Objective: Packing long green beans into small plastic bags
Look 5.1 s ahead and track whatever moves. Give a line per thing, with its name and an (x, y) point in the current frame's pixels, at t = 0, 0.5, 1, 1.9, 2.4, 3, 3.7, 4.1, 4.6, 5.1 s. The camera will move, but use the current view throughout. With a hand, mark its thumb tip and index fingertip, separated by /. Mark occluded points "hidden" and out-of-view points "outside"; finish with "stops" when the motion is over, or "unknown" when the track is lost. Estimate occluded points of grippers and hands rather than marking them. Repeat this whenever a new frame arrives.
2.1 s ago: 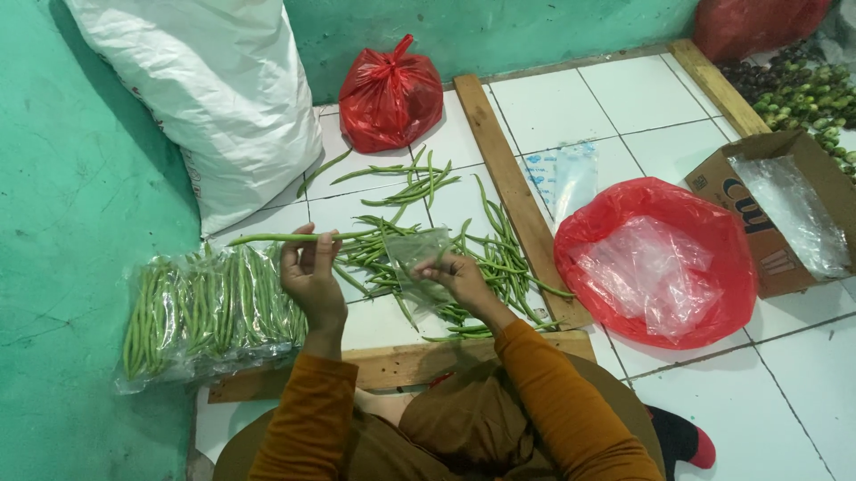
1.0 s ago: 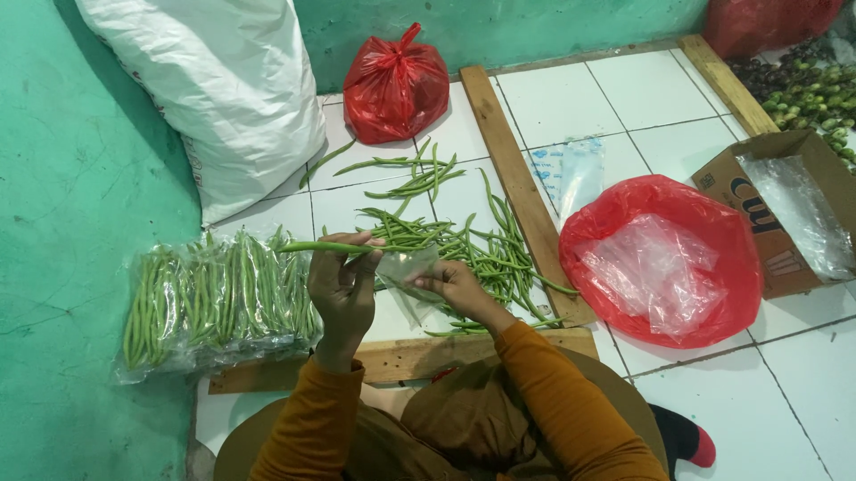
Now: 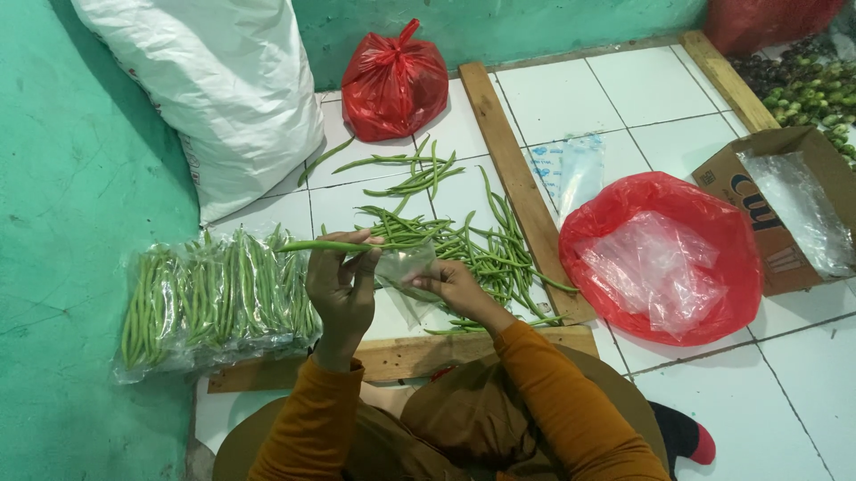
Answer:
small clear plastic bag: (411, 275) (417, 268) (420, 277) (419, 277) (425, 261) (436, 265) (439, 272) (427, 264) (447, 245) (445, 247)
long green bean: (345, 246) (374, 241) (391, 251) hidden hidden hidden hidden hidden hidden hidden
left hand: (372, 248)/(368, 234) (391, 246)/(390, 228) (404, 260)/(409, 243) (397, 252)/(413, 229) (419, 254)/(391, 219) (428, 261)/(431, 262) (430, 262)/(438, 265) (400, 245)/(406, 243) (402, 266)/(398, 256) (421, 285)/(407, 268)
right hand: (414, 284)/(408, 280) (418, 272)/(408, 262) (418, 279)/(408, 273) (417, 274)/(409, 274) (428, 252)/(420, 234) (437, 243)/(428, 240) (430, 253)/(431, 242) (414, 285)/(412, 267) (433, 259)/(434, 256) (431, 261)/(432, 251)

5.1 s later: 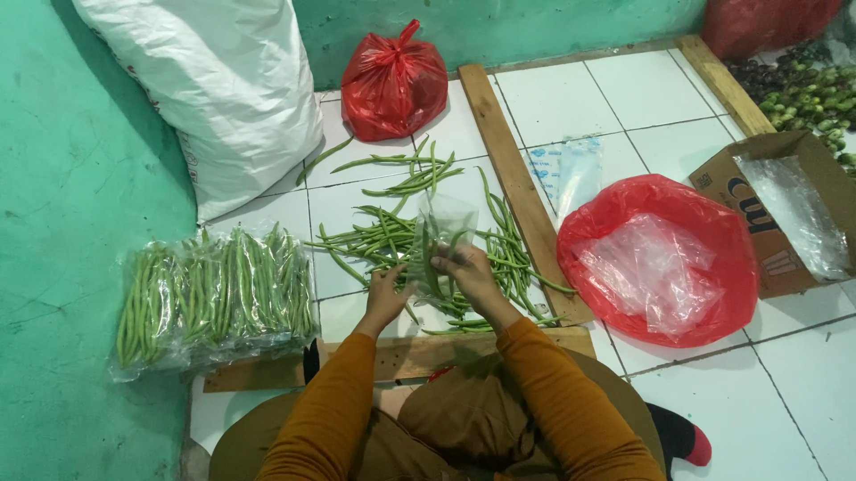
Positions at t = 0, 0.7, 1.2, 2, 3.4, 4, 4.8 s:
small clear plastic bag: (443, 246) (439, 246) (439, 251) (440, 263) (404, 286) (407, 284) (419, 265)
long green bean: hidden hidden hidden (414, 309) (367, 272) hidden hidden
left hand: (418, 284)/(404, 267) (402, 265)/(405, 265) (363, 260)/(353, 271) (405, 291)/(405, 294) (371, 266)/(376, 259) (384, 278)/(398, 255) (423, 279)/(419, 269)
right hand: (429, 260)/(429, 250) (426, 260)/(428, 250) (425, 263)/(428, 256) (426, 276)/(428, 268) (404, 289)/(402, 295) (411, 287)/(399, 277) (436, 249)/(423, 243)

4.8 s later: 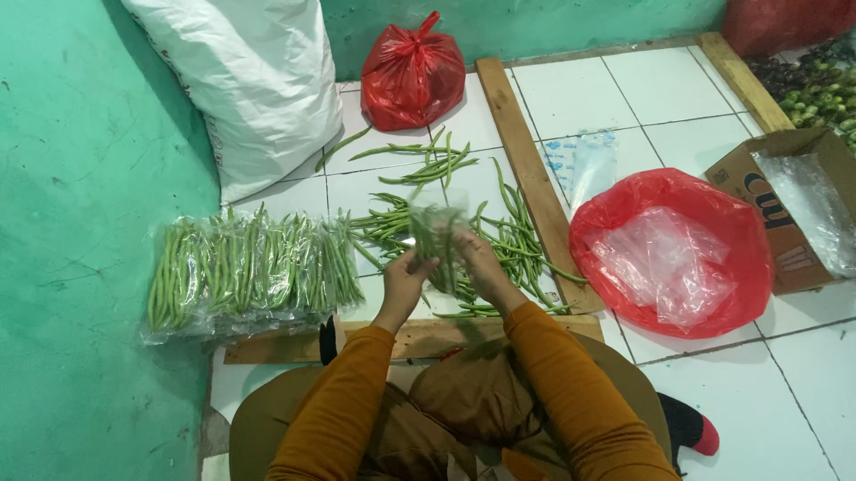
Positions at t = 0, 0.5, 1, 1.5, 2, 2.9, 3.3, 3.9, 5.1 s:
small clear plastic bag: (436, 244) (408, 229) (405, 229) (413, 230) (436, 241) (443, 251) (437, 257) (438, 252) (409, 237)
long green bean: hidden hidden hidden (473, 234) (536, 192) hidden hidden hidden hidden
left hand: (440, 258)/(436, 250) (409, 246)/(405, 244) (411, 247)/(406, 242) (413, 251)/(407, 245) (429, 264)/(424, 256) (441, 262)/(444, 254) (441, 266)/(441, 253) (449, 272)/(443, 256) (418, 253)/(413, 251)
right hand: (453, 228)/(441, 224) (458, 285)/(448, 268) (465, 280)/(456, 279) (467, 233)/(473, 231) (529, 185)/(537, 180) (461, 215)/(463, 194) (446, 233)/(445, 212) (453, 223)/(454, 202) (456, 286)/(456, 286)

